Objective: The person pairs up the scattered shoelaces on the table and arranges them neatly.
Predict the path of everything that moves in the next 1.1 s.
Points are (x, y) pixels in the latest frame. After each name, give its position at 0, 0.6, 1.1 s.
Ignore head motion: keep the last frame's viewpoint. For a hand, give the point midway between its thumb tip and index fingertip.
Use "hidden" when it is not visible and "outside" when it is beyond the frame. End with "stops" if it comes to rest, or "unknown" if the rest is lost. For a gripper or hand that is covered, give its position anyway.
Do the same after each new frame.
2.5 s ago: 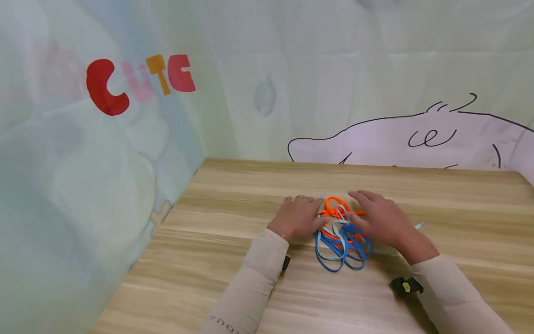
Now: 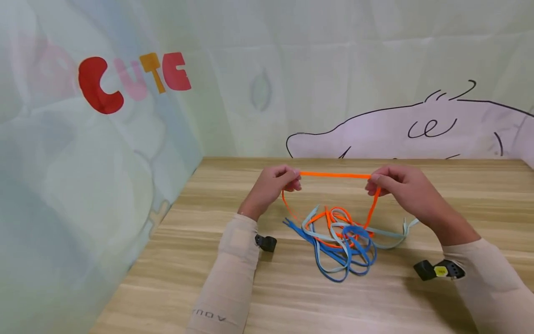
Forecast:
orange shoelace: (355, 176) (364, 168) (363, 164)
left hand: (290, 176) (277, 168) (267, 165)
right hand: (359, 180) (369, 171) (383, 161)

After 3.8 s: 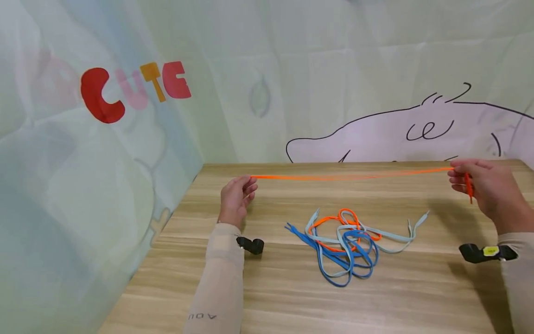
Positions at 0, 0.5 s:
orange shoelace: (355, 177) (353, 188)

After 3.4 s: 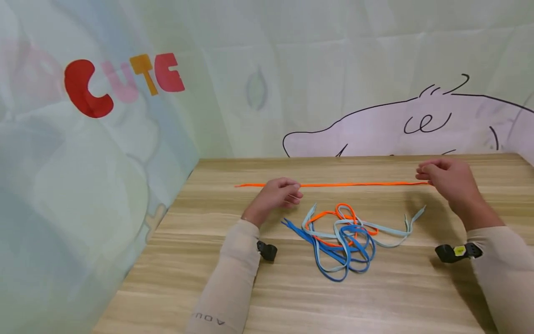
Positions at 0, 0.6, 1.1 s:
left hand: (289, 186) (309, 213) unknown
right hand: (406, 164) (357, 187) unknown

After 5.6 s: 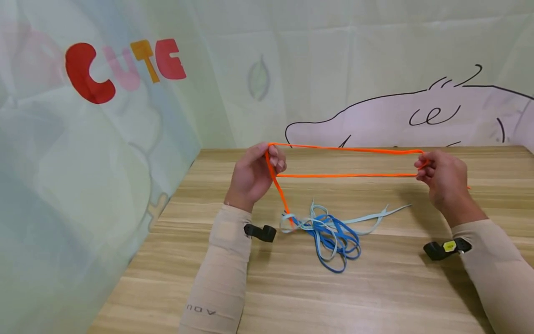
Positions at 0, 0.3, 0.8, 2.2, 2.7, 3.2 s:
orange shoelace: (334, 148) (336, 146) (335, 152) (339, 158) (340, 162) hidden
left hand: (262, 151) (258, 148) (236, 143) (229, 155) (229, 158) unknown
right hand: (408, 155) (412, 155) (419, 155) (423, 159) (423, 160) unknown

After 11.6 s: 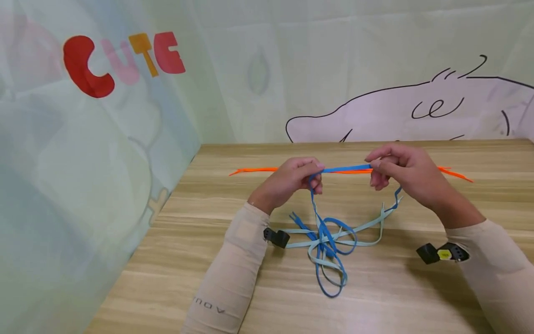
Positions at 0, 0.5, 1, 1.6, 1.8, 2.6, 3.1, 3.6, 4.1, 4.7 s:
blue shoelace: (321, 172) (314, 163) (311, 160) (318, 161) (319, 162) (323, 154) (321, 155) (322, 157) (324, 158) (323, 163)
left hand: (309, 174) (290, 158) (279, 154) (283, 161) (285, 164) (268, 150) (255, 148) (248, 149) (248, 149) (242, 151)
right hand: (358, 163) (351, 172) (351, 176) (358, 172) (360, 171) (366, 171) (370, 169) (372, 168) (376, 167) (382, 169)

